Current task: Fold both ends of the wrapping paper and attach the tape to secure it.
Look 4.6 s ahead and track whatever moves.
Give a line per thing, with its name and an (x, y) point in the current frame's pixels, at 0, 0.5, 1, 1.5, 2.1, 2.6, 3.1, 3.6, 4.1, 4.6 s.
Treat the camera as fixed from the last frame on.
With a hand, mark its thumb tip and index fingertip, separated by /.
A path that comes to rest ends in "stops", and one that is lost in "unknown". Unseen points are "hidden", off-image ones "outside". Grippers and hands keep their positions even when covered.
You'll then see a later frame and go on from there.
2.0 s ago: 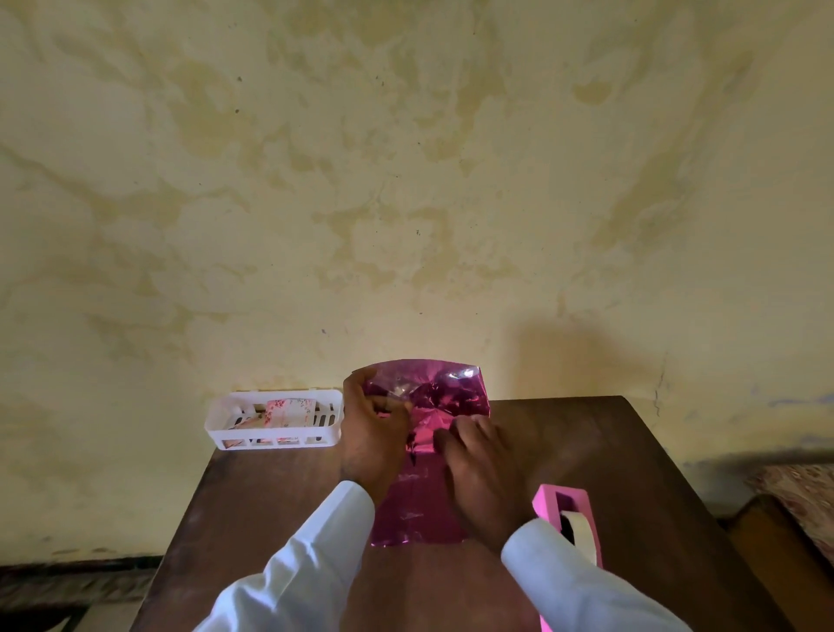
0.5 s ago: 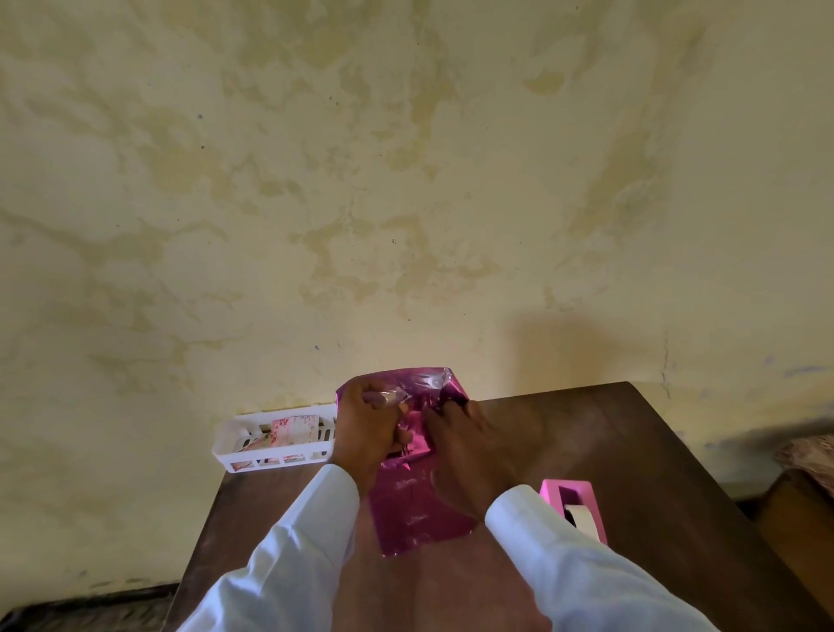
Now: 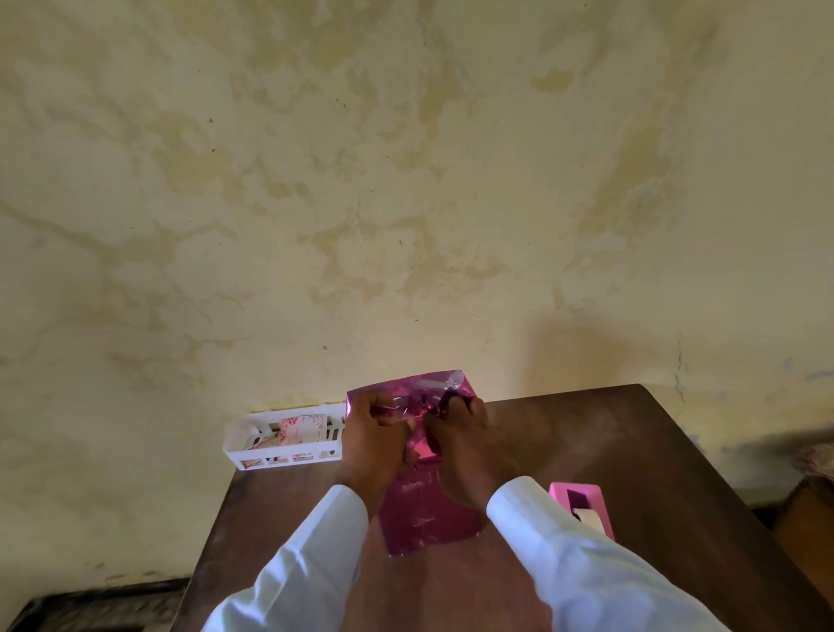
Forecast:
left hand: (411, 421)/(395, 401) (410, 416)/(408, 392) (405, 425)/(406, 401) (402, 422)/(405, 401) (400, 426)/(399, 401) (394, 424)/(393, 395) (409, 403)/(402, 383) (416, 422)/(426, 414) (401, 413)/(403, 403) (400, 415)/(396, 398)
right hand: (449, 454)/(433, 436) (452, 452)/(427, 421) (454, 455)/(429, 431) (455, 455)/(424, 400) (454, 453)/(420, 419) (452, 452)/(425, 422) (451, 457)/(428, 412) (458, 449)/(438, 415) (456, 448)/(428, 404) (450, 454)/(426, 430)

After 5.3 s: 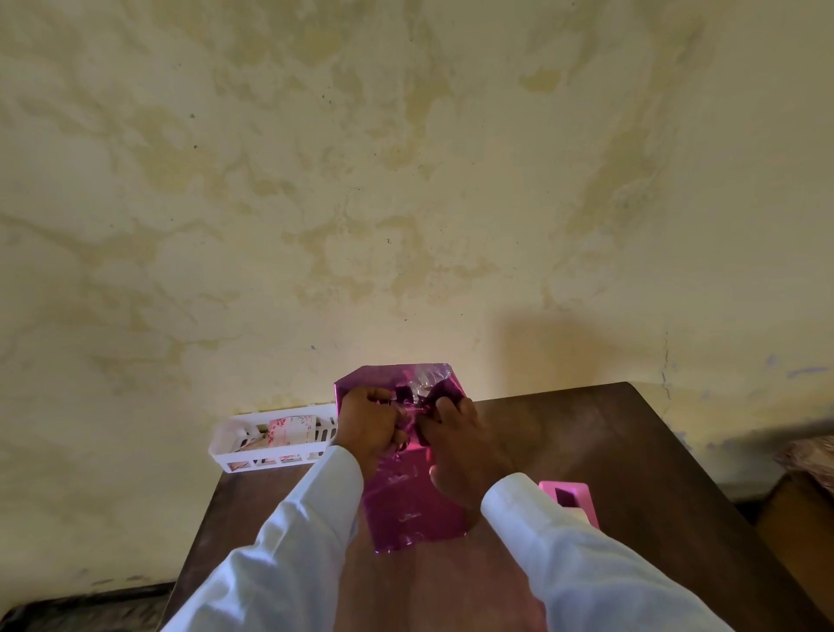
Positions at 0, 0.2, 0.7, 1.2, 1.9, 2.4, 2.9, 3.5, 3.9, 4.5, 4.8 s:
left hand: (389, 423)/(394, 407) (388, 424)/(398, 410) (399, 418)/(400, 409) (402, 418)/(391, 403) (398, 415)/(391, 404) (385, 418)/(378, 401) (371, 415)/(375, 399) (389, 445)/(391, 434) (364, 412)/(332, 377) (385, 423)/(339, 382) (387, 426)/(345, 388)
right hand: (437, 457)/(416, 424) (436, 456)/(414, 427) (437, 456)/(411, 418) (442, 452)/(415, 410) (438, 449)/(414, 422) (439, 452)/(417, 427) (435, 448)/(415, 420) (443, 452)/(417, 424) (430, 451)/(412, 413) (423, 409)/(448, 371) (414, 404)/(441, 383)

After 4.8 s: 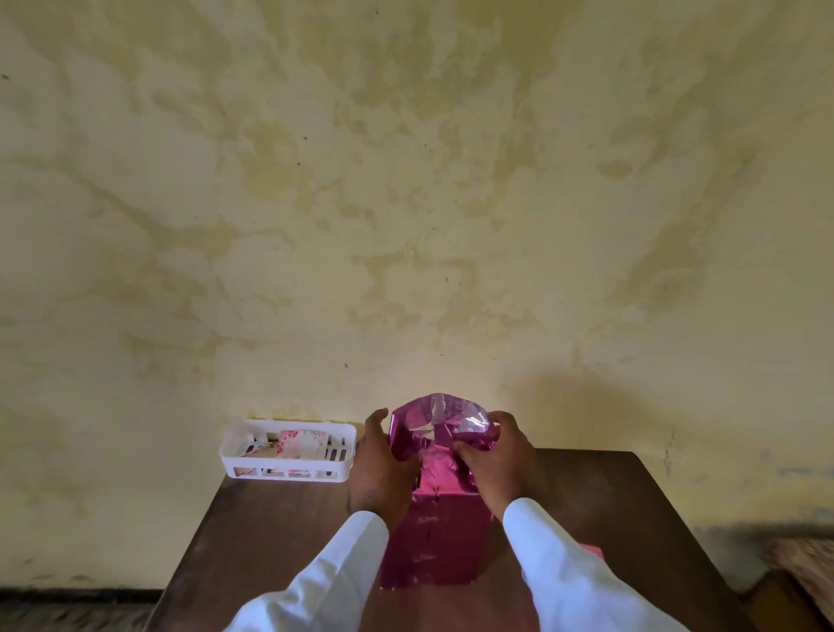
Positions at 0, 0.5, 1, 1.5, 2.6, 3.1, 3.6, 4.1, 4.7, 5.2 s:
box wrapped in shiny pink paper: (440, 493) (440, 492) (439, 489) (443, 486) (433, 491) (430, 499) (435, 510) (448, 507) stops
left hand: (426, 457)/(389, 412) (416, 457)/(390, 414) (421, 457)/(393, 423) (419, 454)/(385, 419) (426, 429)/(437, 376) (439, 404)/(459, 388) (447, 435)/(463, 408) (447, 487)/(451, 461) (441, 510)/(442, 478) (433, 511)/(442, 478)
right hand: (455, 440)/(481, 423) (449, 449)/(489, 422) (474, 429)/(488, 426) (476, 433)/(494, 420) (437, 501)/(449, 482) (441, 506)/(450, 459) (447, 498)/(448, 466) (451, 489)/(454, 471) (486, 435)/(484, 391) (508, 441)/(496, 438)

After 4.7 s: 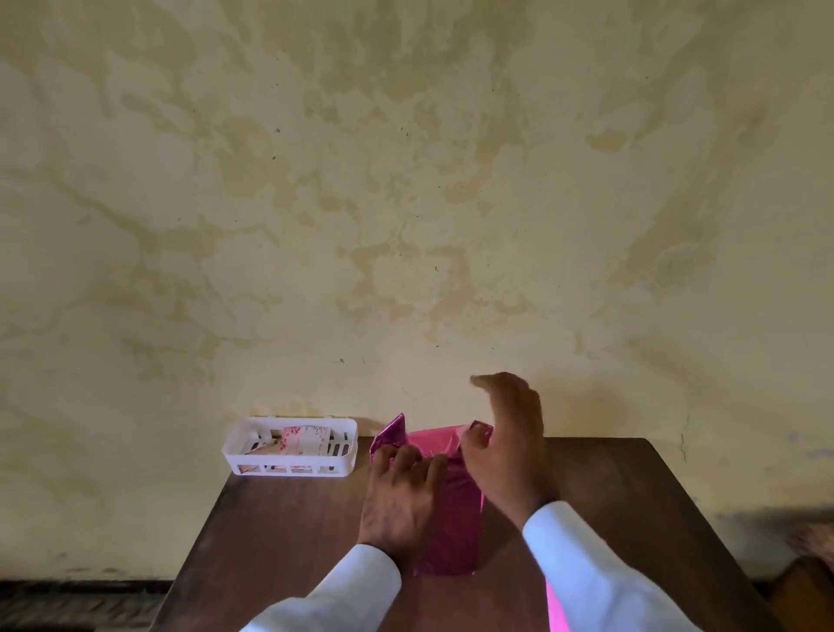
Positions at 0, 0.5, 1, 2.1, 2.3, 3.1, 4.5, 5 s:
box wrapped in shiny pink paper: (443, 499) (442, 499) (445, 497) (441, 500) (440, 501) (421, 498) stops
left hand: (433, 505)/(433, 473) (425, 506)/(433, 473) (425, 506)/(433, 471) (425, 496)/(432, 473) (426, 500)/(434, 474) (383, 400)/(393, 399) (389, 415)/(380, 404) (357, 394)/(361, 395)
right hand: (475, 428)/(471, 383) (502, 432)/(488, 430) (500, 418)/(504, 459) (452, 457)/(444, 451) (439, 458)/(436, 458) (437, 452)/(431, 438) (433, 497)/(418, 460) (432, 478)/(412, 442)

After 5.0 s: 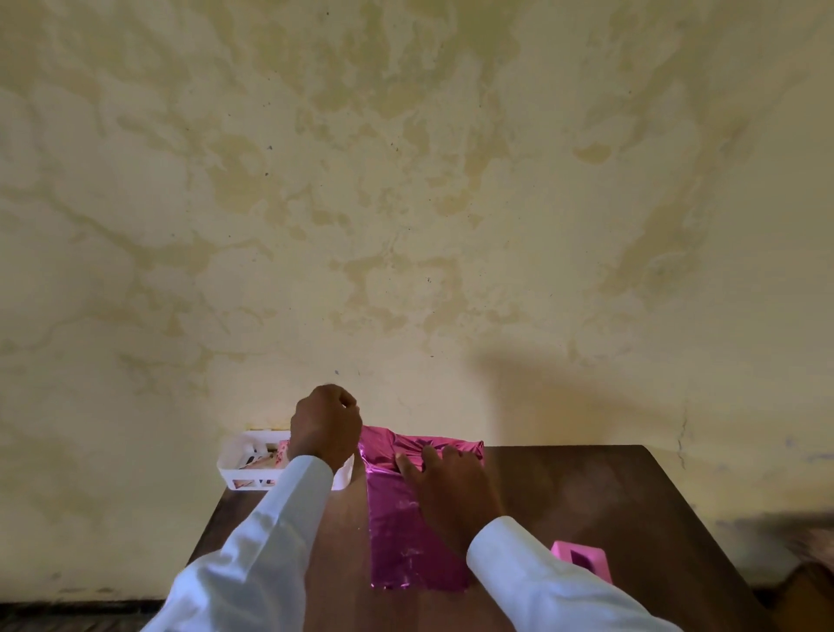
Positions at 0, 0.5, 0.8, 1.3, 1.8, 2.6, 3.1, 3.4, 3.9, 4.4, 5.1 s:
box wrapped in shiny pink paper: (412, 512) (412, 513) (411, 513) (413, 516) (412, 518) (418, 515) (418, 515) (418, 514) (420, 517) (426, 516) (428, 517)
left hand: (351, 406)/(355, 408) (361, 432)/(364, 429) (344, 403)/(357, 395) (406, 447)/(436, 410) (405, 440)/(425, 429) (393, 477)/(403, 481) (378, 492)/(390, 488) (388, 497)/(394, 492) (430, 445)/(445, 444) (429, 459)/(449, 449) (428, 464)/(452, 450)
right hand: (427, 490)/(407, 454) (436, 517)/(422, 473) (435, 505)/(420, 463) (429, 491)/(419, 475) (421, 498)/(416, 476) (435, 498)/(437, 478) (433, 502)/(436, 481) (443, 504)/(442, 477) (434, 508)/(431, 474) (495, 426)/(496, 454) (477, 454)/(480, 457)

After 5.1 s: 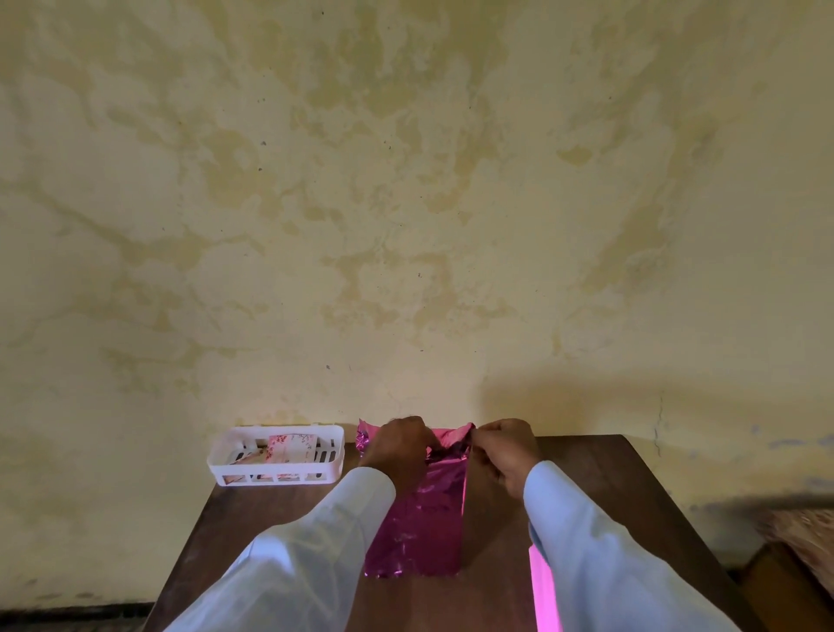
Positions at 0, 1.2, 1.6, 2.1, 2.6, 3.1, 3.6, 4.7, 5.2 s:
left hand: (420, 453)/(443, 439) (429, 458)/(439, 443) (427, 461)/(441, 443) (412, 445)/(428, 440) (366, 463)/(384, 441) (343, 461)/(353, 462) (345, 484)/(357, 470) (333, 418)/(341, 420) (354, 439)/(368, 433)
right hand: (468, 442)/(471, 444) (481, 457)/(494, 451) (472, 429)/(460, 411) (446, 498)/(447, 481) (451, 498)/(452, 470) (449, 482)/(443, 460) (454, 508)/(447, 463) (452, 514)/(447, 466) (446, 488)/(444, 463)

